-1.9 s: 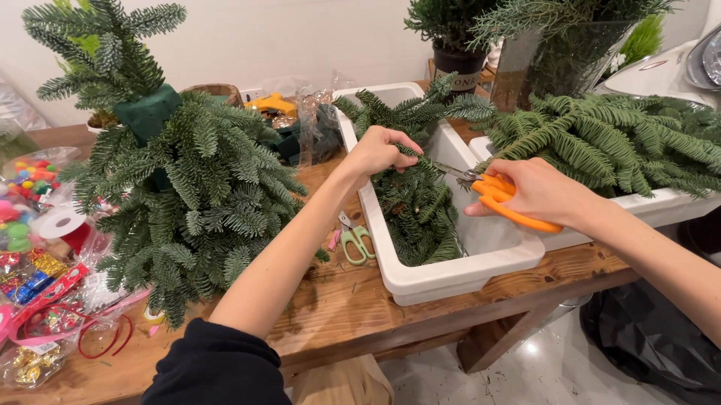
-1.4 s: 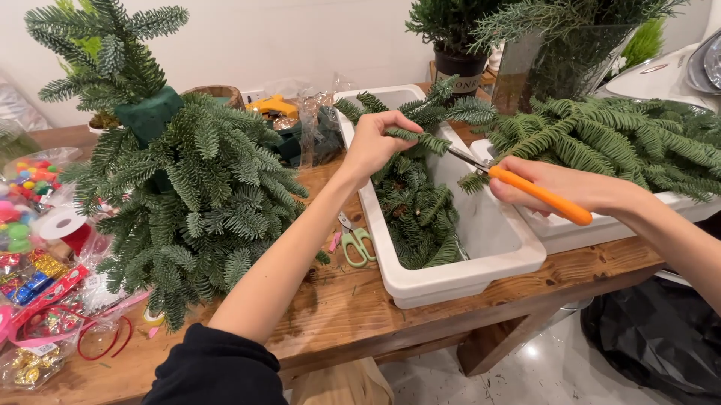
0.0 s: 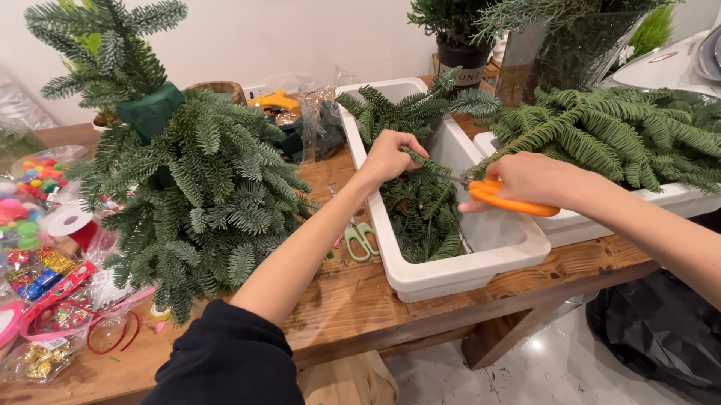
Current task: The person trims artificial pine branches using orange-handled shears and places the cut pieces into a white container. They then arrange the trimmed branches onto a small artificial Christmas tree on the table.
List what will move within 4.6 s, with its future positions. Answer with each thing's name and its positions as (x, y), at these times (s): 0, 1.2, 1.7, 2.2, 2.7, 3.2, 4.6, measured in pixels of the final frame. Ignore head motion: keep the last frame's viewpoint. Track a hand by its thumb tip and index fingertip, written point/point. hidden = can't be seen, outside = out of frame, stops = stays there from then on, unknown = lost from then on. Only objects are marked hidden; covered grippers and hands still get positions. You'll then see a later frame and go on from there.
orange-handled shears: (496, 195) (342, 305) (347, 293) (338, 303) stops
small pine sprig: (428, 164) (120, 220) (124, 177) (128, 168) (134, 166) (138, 172) (134, 165)
left hand: (421, 163)/(428, 152) (147, 223)/(147, 210) (139, 182)/(131, 170) (144, 179)/(134, 167) (139, 184)/(138, 171) (162, 187)/(150, 175) (148, 182)/(146, 197)
right hand: (461, 215)/(495, 202) (320, 327)/(357, 306) (340, 299)/(355, 268) (262, 268)/(299, 251) (151, 87)/(191, 67) (109, 136)/(164, 119) (126, 137)/(167, 121)

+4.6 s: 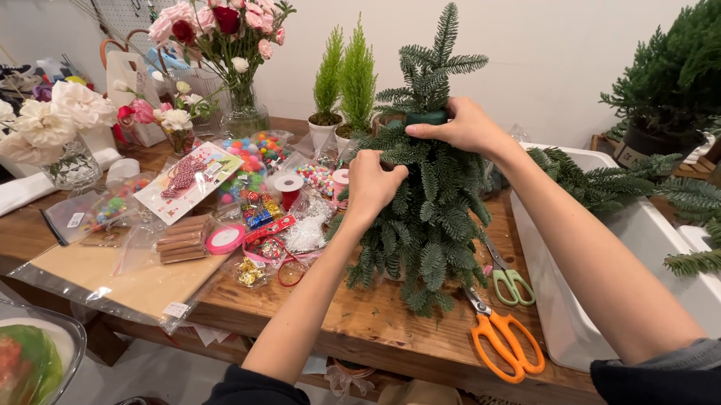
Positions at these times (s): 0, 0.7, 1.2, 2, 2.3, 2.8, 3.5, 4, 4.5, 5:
left hand: (398, 172)/(393, 182) (395, 164)/(385, 171) (405, 166)/(405, 172) (408, 168)/(408, 179) (407, 165)/(409, 171) (414, 191)/(393, 158) (404, 172)/(395, 163) (398, 170)/(396, 165) (398, 170)/(396, 167) (404, 167)/(399, 166)

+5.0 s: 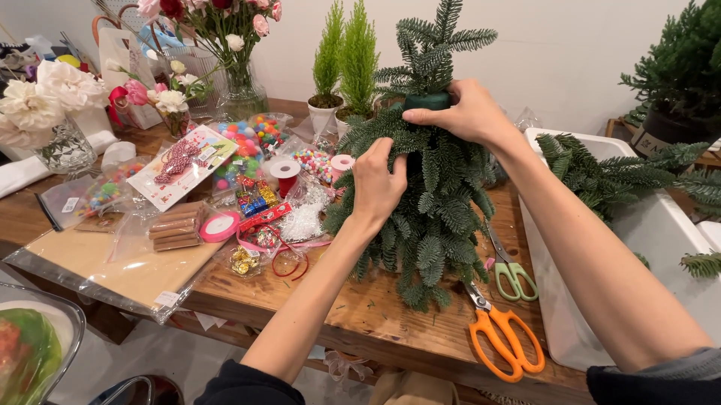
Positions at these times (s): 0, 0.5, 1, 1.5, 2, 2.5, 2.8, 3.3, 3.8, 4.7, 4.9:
left hand: (402, 155)/(397, 154) (407, 185)/(381, 156) (413, 183)/(402, 163) (368, 166)/(387, 151) (388, 196)/(421, 184) (339, 207)/(365, 205) (343, 221)/(364, 224) (330, 253)/(357, 241) (410, 321)/(430, 307) (498, 308)/(501, 287) (496, 315)/(499, 295)
right hand: (403, 123)/(434, 118) (400, 124)/(430, 117) (445, 118)/(464, 84) (453, 184)/(442, 175) (485, 300)/(467, 286) (480, 341)/(489, 324) (492, 346)/(500, 314) (489, 355)/(504, 316) (488, 359)/(506, 317) (482, 360)/(499, 319) (483, 357)/(501, 318)

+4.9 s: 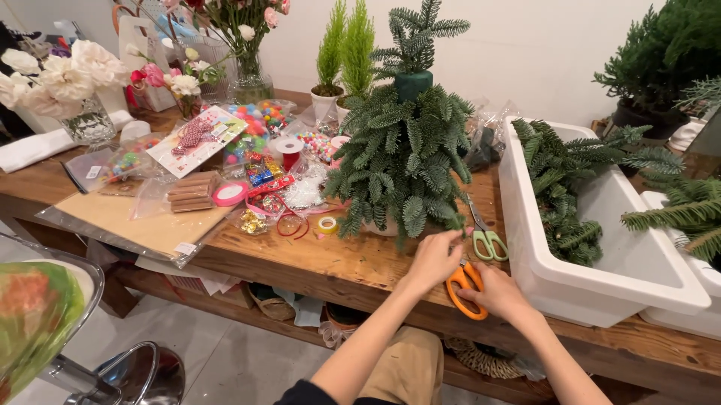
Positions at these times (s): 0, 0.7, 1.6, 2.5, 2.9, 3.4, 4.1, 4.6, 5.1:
left hand: (464, 251)/(468, 238) (356, 221)/(366, 215) (392, 213)/(397, 195) (386, 219)/(394, 208) (407, 211)/(410, 189) (393, 212)/(396, 193) (397, 209)/(398, 192) (403, 203)/(404, 189) (402, 203)/(405, 192)
right hand: (456, 293)/(472, 266) (444, 255)/(449, 242) (455, 276)/(455, 267) (455, 275)/(457, 264) (454, 275)/(457, 264) (453, 279)/(458, 265) stops

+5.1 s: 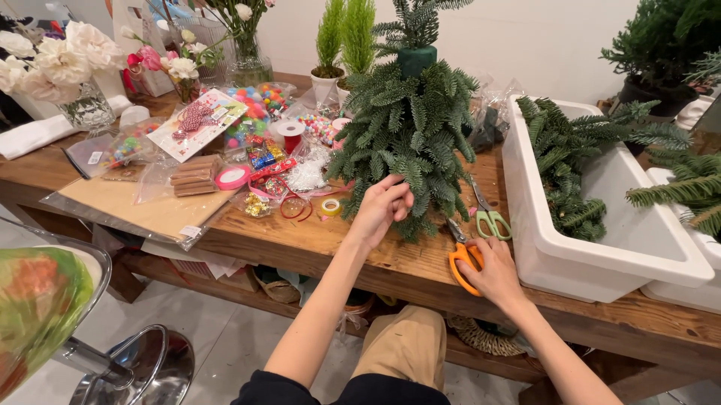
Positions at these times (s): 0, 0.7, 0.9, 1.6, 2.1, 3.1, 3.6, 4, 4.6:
orange-handled shears: (465, 258) (465, 258) (465, 258) (467, 260) (463, 264) outside outside (688, 171) (631, 178)
large pine branch: (608, 126) (608, 126) (608, 126) (608, 126) (608, 126) outside (609, 106) (600, 104) (590, 115)
left hand: (406, 185)/(410, 175) (406, 172)/(414, 176) (402, 174)/(412, 179) (537, 202)/(547, 205) (645, 159)/(648, 162) (648, 101)/(643, 107) (561, 87)/(544, 85) (553, 79)/(539, 83) (548, 78)/(540, 97)
right hand: (458, 264)/(468, 248) (457, 267)/(472, 245) (455, 269)/(472, 246) (464, 264)/(481, 248) (463, 268)/(476, 255) outside outside/(706, 193) (708, 132)/(655, 158) (638, 148)/(614, 166)

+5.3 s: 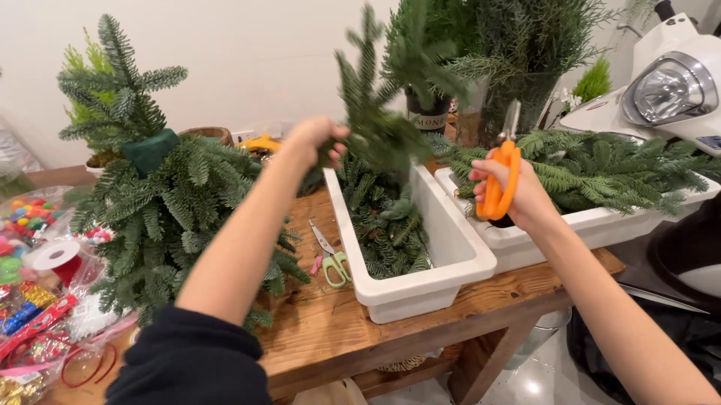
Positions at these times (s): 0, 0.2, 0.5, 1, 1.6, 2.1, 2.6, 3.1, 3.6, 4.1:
orange-handled shears: (501, 169) (488, 183) (477, 199) (479, 196) (460, 180) (462, 178) (471, 212) (465, 210) (466, 207) (448, 205)
large pine branch: (389, 107) (430, 163) (430, 179) (402, 158) (410, 170) (405, 154) (396, 151) (395, 150) (394, 153) (390, 155)
left hand: (347, 130)/(343, 138) (389, 188)/(392, 197) (401, 211)/(409, 206) (352, 134)/(364, 131) (396, 167)/(390, 165) (382, 152)/(380, 157) (358, 151)/(351, 159) (361, 147)/(340, 153) (376, 157)/(355, 156) (366, 158)/(354, 160)
right hand: (473, 162)/(485, 158) (463, 173)/(473, 173) (456, 181)/(464, 186) (459, 179)/(465, 181) (413, 168)/(426, 165) (429, 161)/(435, 155) (437, 229)/(460, 206) (429, 218)/(459, 201) (435, 216)/(460, 210) (415, 223)/(442, 215)

